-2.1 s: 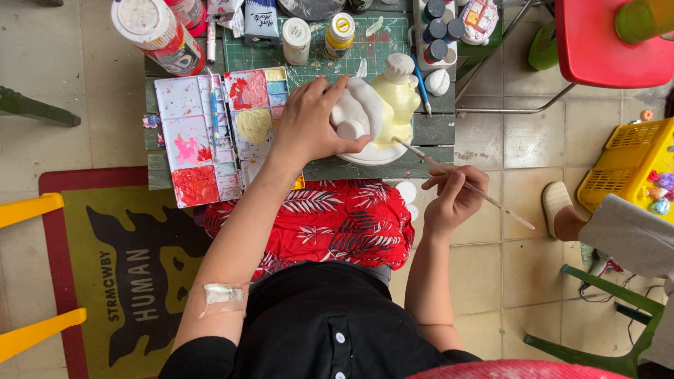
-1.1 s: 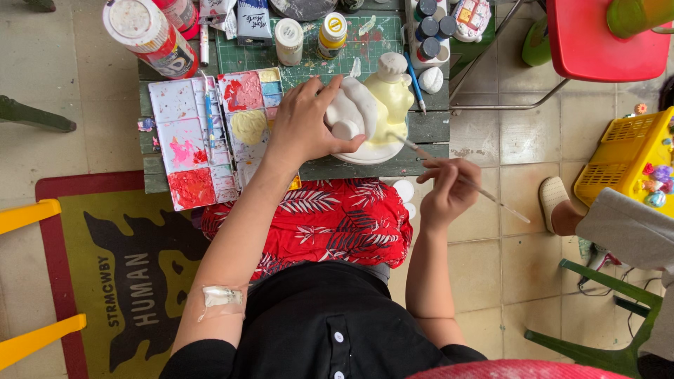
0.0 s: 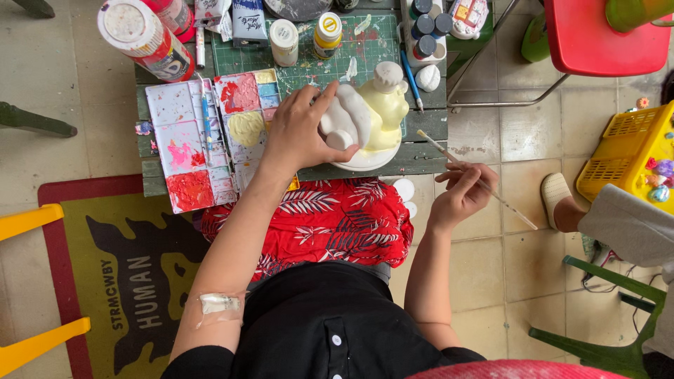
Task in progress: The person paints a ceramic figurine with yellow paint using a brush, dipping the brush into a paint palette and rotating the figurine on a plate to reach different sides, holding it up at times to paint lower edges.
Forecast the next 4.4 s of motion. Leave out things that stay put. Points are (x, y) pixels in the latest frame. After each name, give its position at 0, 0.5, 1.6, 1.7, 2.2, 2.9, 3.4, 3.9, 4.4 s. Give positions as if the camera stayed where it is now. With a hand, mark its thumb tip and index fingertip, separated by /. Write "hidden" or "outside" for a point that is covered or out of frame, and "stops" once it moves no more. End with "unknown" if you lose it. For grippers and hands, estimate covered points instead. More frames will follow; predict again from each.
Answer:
white and yellow ceramic figurine: (368, 117) (366, 128) (342, 116) (346, 115) (348, 123) stops
long thin paintbrush: (477, 180) (426, 184) (463, 186) (460, 180) (407, 182) (446, 199) outside outside outside
left hand: (354, 151)/(334, 84) (353, 161)/(337, 94) (358, 165)/(307, 105) (364, 170)/(312, 111) (300, 177)/(272, 141) (148, 198)/(115, 185) (147, 179)/(120, 161) (140, 162)/(111, 143) (155, 158)/(131, 141)
right hand: (476, 168)/(467, 167) (429, 183)/(427, 181) (466, 177)/(456, 176) (459, 171)/(454, 172) (393, 173)/(393, 171) (447, 192)/(440, 183) outside outside outside

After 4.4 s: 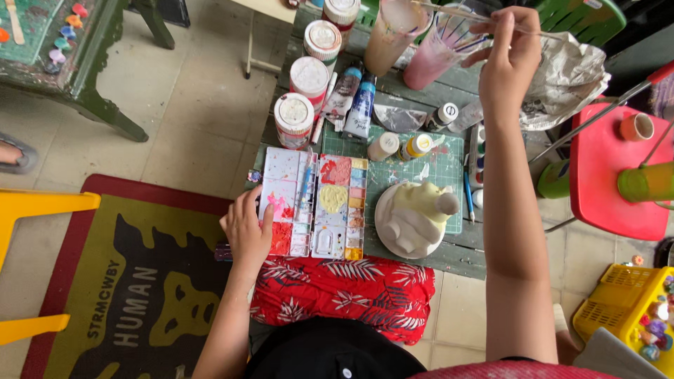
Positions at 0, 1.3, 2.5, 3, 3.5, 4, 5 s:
white and yellow ceramic figurine: (414, 217) (414, 217) (414, 217) (414, 217) (418, 227) (418, 232) (416, 234)
long thin paintbrush: (491, 21) (451, 307) (460, 294) (484, 309) (492, 312) (480, 299) (494, 295)
left hand: (271, 205)/(259, 187) (282, 233)/(273, 217) (398, 251)/(396, 237) (402, 256)/(400, 245) (450, 232)/(472, 220) (443, 236)/(460, 214) (400, 284)/(407, 268)
right hand: (508, 5)/(498, 9) (460, 309)/(466, 312) (485, 297)/(463, 293) (513, 306)/(487, 304) (513, 310)/(496, 311) (478, 290)/(477, 293) (494, 284)/(488, 283)

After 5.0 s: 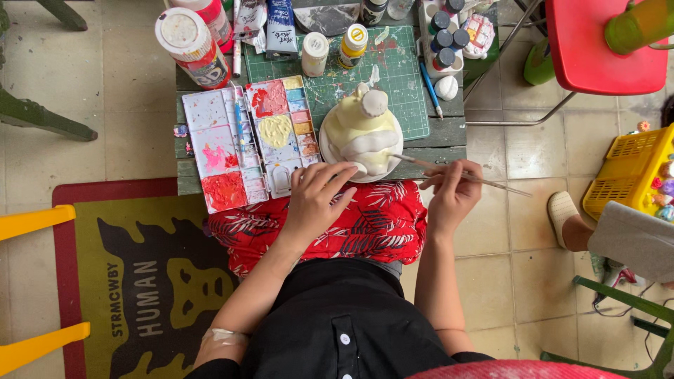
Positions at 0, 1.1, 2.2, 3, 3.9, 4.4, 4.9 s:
long thin paintbrush: (459, 175) (447, 185) (436, 201) (448, 197) (441, 210) (447, 204) (456, 203)
right hand: (457, 163)/(452, 165) (441, 170)/(437, 173) (433, 186)/(433, 184) (451, 190)/(444, 192) (436, 198)/(429, 198) (441, 190)/(435, 190) (453, 194)/(444, 194)

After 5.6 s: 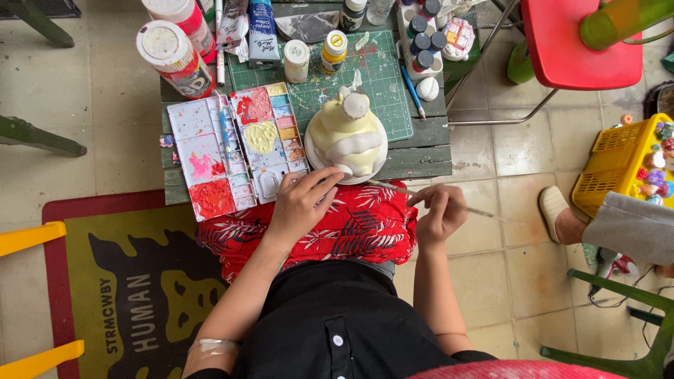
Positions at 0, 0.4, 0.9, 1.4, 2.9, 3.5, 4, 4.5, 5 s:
long thin paintbrush: (437, 200) (458, 157) (431, 197) (427, 201) (420, 192) (431, 182) (440, 175) (436, 182) (441, 188)
left hand: (334, 190)/(340, 175) (336, 190)/(343, 175) (336, 190)/(343, 175) (335, 190)/(341, 175) (328, 195)/(334, 177) (327, 194)/(334, 177) (328, 194)/(335, 179) (315, 164)/(312, 135) (356, 129)/(363, 98)
right hand: (441, 189)/(430, 193) (462, 146)/(449, 151) (425, 186)/(415, 187) (418, 191)/(411, 192) (402, 174)/(397, 179) (422, 170)/(410, 173) (436, 165)/(424, 167) (438, 172)/(426, 174) (446, 180)/(432, 182)

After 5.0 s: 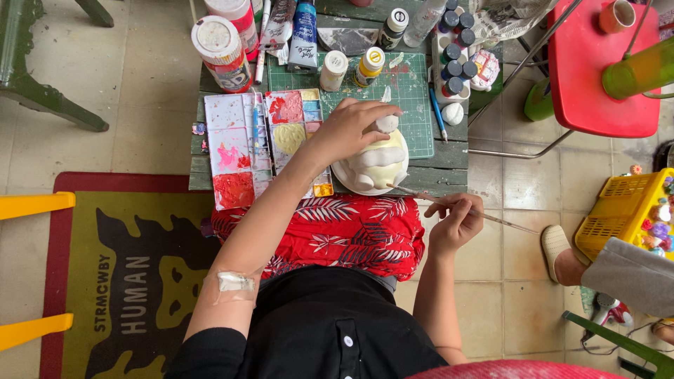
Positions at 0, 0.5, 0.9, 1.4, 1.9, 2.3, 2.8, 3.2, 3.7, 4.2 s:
long thin paintbrush: (462, 208) (468, 206) (470, 207) (436, 191) (372, 187) (440, 197) (456, 201) (464, 189) (433, 204) (325, 168)
left hand: (387, 141)/(399, 113) (392, 130)/(387, 103) (337, 144)/(316, 97) (189, 221)/(178, 206) (229, 246)/(230, 235) (189, 232)/(181, 224) (193, 155)/(196, 149) (204, 162)/(205, 154) (204, 169)/(205, 162) (207, 174)/(205, 165)
right hand: (469, 201)/(454, 201) (475, 197)/(458, 199) (481, 200)/(463, 201) (448, 187)/(436, 187) (371, 176)/(361, 176) (446, 188)/(433, 190) (454, 188)/(446, 192) (470, 177)/(458, 181) (434, 200)/(431, 195) (322, 164)/(316, 158)

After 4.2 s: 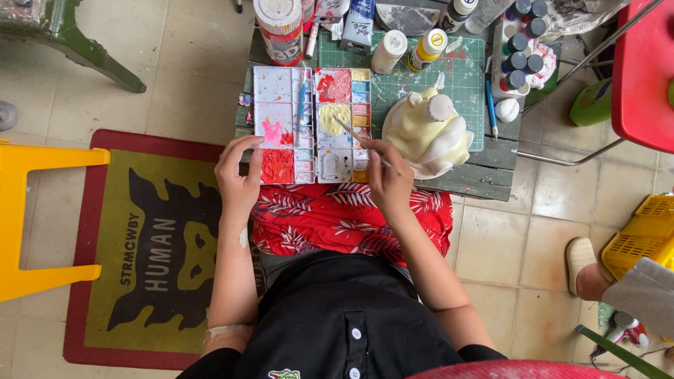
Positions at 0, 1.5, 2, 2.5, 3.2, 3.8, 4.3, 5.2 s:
long thin paintbrush: (377, 156) (512, 199) (533, 188) (530, 187) (529, 193) (529, 198) (527, 206) (538, 203)
left hand: (259, 148)/(258, 139) (331, 164)/(333, 157) (327, 164)/(328, 157) (322, 163)/(323, 156) (316, 165)/(317, 157) (308, 163)/(308, 155) (304, 162)/(303, 153) (303, 161)/(300, 151)
right hand: (376, 151)/(370, 145) (505, 189)/(504, 187) (528, 180)/(525, 178) (529, 175)/(527, 173) (537, 185)/(530, 184) (528, 188)/(523, 186) (523, 195)/(520, 195) (539, 192)/(533, 190)

